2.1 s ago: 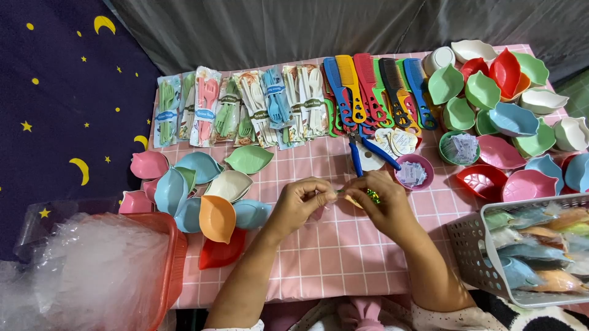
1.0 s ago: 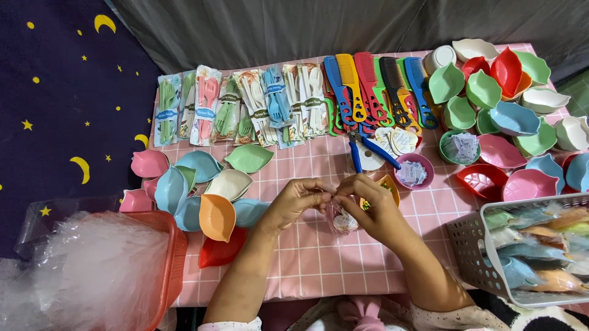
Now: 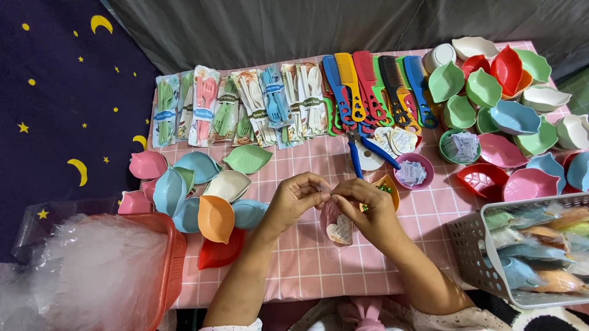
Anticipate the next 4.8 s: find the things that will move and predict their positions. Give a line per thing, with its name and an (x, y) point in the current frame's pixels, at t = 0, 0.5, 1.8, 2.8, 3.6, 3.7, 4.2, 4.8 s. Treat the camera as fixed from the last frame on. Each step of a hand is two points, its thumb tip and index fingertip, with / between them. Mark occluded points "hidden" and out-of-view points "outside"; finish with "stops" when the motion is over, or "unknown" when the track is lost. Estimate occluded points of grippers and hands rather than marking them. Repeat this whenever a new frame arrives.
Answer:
pink leaf dish in clear bag with heart tag: (337, 222) (335, 230) (322, 200) (316, 207) (332, 202) (333, 203) (324, 200) (324, 199)
left hand: (330, 196)/(329, 186) (330, 197)/(331, 185) (311, 170)/(313, 172) (303, 175)/(306, 173) (322, 182)/(319, 186) (321, 181)/(319, 185) (305, 168)/(309, 168) (318, 177)/(320, 170)
right hand: (334, 196)/(330, 195) (337, 201)/(334, 202) (309, 216)/(329, 179) (308, 219)/(321, 187) (317, 192)/(324, 190) (317, 192)/(324, 191) (320, 194)/(325, 178) (333, 187)/(327, 176)

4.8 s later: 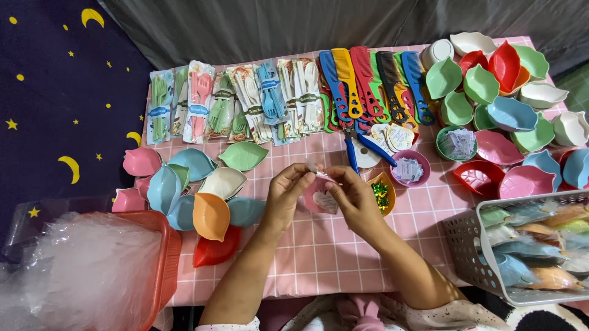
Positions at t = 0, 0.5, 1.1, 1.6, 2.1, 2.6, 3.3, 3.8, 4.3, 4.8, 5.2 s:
pink leaf dish in clear bag with heart tag: (321, 196) (325, 211) (324, 214) (324, 208) (323, 220) (322, 215) (324, 215) (324, 213) (327, 206) (325, 196) (332, 195)
left hand: (315, 174)/(317, 166) (331, 189)/(332, 179) (334, 190)/(333, 182) (334, 188)/(326, 178) (337, 195)/(335, 185) (336, 190)/(336, 183) (332, 189)/(334, 183) (333, 187)/(336, 180) (328, 182)/(327, 176) (316, 174)/(316, 172) (319, 178)/(319, 177)
right hand: (330, 183)/(324, 172) (330, 177)/(328, 175) (338, 179)/(336, 181) (332, 182)/(327, 180) (330, 183)/(331, 185) (332, 180)/(329, 181) (337, 178)/(331, 178) (336, 180)/(333, 180) (331, 182)/(333, 172) (307, 200)/(320, 181) (318, 187)/(323, 184)

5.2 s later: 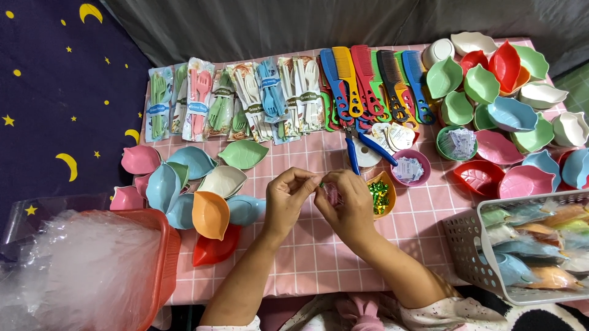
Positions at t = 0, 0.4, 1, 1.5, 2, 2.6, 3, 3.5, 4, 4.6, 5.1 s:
pink leaf dish in clear bag with heart tag: (332, 194) (329, 196) (326, 212) (323, 209) (320, 205) (335, 207) (328, 203) (330, 206) (323, 214) (323, 205) (321, 195)
left hand: (319, 177)/(320, 176) (314, 174)/(315, 175) (324, 180)/(316, 163) (333, 182)/(330, 176) (319, 177)/(318, 173) (327, 183)/(327, 159) (323, 183)/(319, 171) (326, 189)/(327, 173) (324, 185)/(326, 181) (324, 183)/(323, 179) (335, 193)/(331, 180)
right hand: (318, 187)/(323, 183) (316, 187)/(323, 185) (324, 188)/(325, 190) (333, 175)/(330, 173) (337, 170)/(333, 164) (329, 180)/(326, 176) (330, 187)/(329, 182) (327, 190)/(325, 187) (329, 187)/(329, 188) (328, 186)/(325, 185) (335, 192)/(335, 192)

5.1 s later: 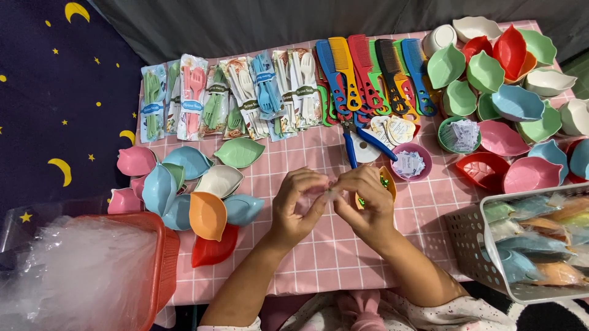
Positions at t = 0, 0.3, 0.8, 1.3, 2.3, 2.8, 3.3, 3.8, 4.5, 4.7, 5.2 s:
pink leaf dish in clear bag with heart tag: (316, 196) (320, 183) (325, 187) (325, 209) (349, 172) (345, 171) (342, 174) (342, 183) (423, 235) (527, 258) outside
left hand: (330, 193)/(326, 180) (326, 201)/(328, 200) (326, 200)/(328, 197) (331, 188)/(327, 182) (345, 196)/(327, 167) (340, 189)/(324, 160) (336, 192)/(324, 164) (321, 197)/(323, 165) (379, 234)/(409, 200) (470, 264)/(506, 223) (548, 303)/outside
right hand: (331, 192)/(331, 192) (334, 201)/(335, 200) (332, 203)/(333, 201) (331, 182)/(330, 186) (390, 149)/(385, 151) (382, 145)/(378, 151) (369, 157)/(370, 162) (378, 173)/(366, 166) (486, 234)/(468, 216) outside/(575, 274) outside

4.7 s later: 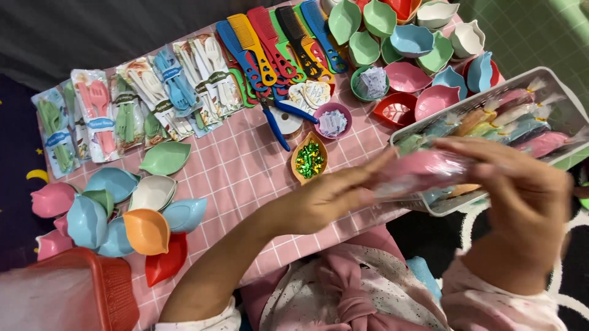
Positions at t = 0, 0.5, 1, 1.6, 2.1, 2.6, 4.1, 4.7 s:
pink leaf dish in clear bag with heart tag: (419, 175) (515, 199) (495, 186) (497, 170) (478, 156) (462, 177) (435, 160) (435, 160)
left hand: (372, 195)/(393, 149) (462, 208)/(496, 181) (419, 179)/(429, 182) (452, 199)/(437, 202) (414, 194)/(428, 183) (465, 171)/(460, 159) (385, 130)/(412, 121) (436, 186)/(434, 167)
right hand: (478, 167)/(457, 176) outside/(559, 210) (555, 217)/(525, 200) (550, 194)/(527, 181) (502, 195)/(473, 186) (479, 218)/(455, 191) (497, 138)/(495, 130) (449, 165)/(454, 131)

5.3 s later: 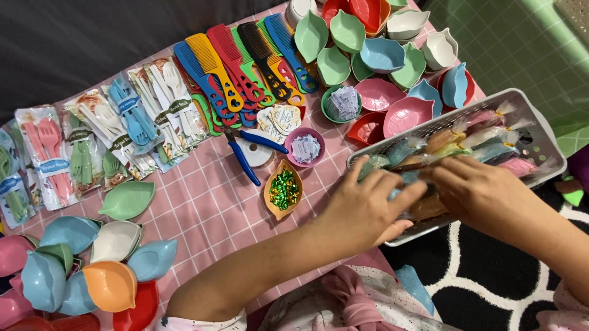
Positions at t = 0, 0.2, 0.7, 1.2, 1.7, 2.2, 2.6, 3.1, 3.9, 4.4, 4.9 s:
blue leaf dish in clear bag: (411, 177) (412, 179) (428, 184) (420, 186) (423, 188) (423, 188) (423, 188) (420, 179) (433, 182) (426, 185) (425, 185)
orange leaf dish in clear bag: (411, 162) (411, 162) (411, 162) (411, 162) (413, 165) (424, 169) (413, 173) (411, 168) stops
left hand: (410, 231)/(424, 183) (395, 223)/(403, 197) (386, 200)/(395, 197) (387, 199)/(395, 197) (386, 197)/(393, 197) (390, 197)/(395, 197) (374, 198)/(424, 164) (398, 239)/(384, 221) (396, 199)/(393, 197) (401, 206)/(399, 201) (390, 211)/(408, 199)
right hand: (433, 194)/(423, 179) (427, 196)/(415, 168) (456, 194)/(449, 185) (440, 208)/(431, 193) (425, 173)/(410, 167) (452, 184)/(438, 173) (432, 204)/(418, 185) (441, 200)/(438, 182) (468, 194)/(448, 186) (459, 199)/(435, 190) (458, 195)/(446, 179)

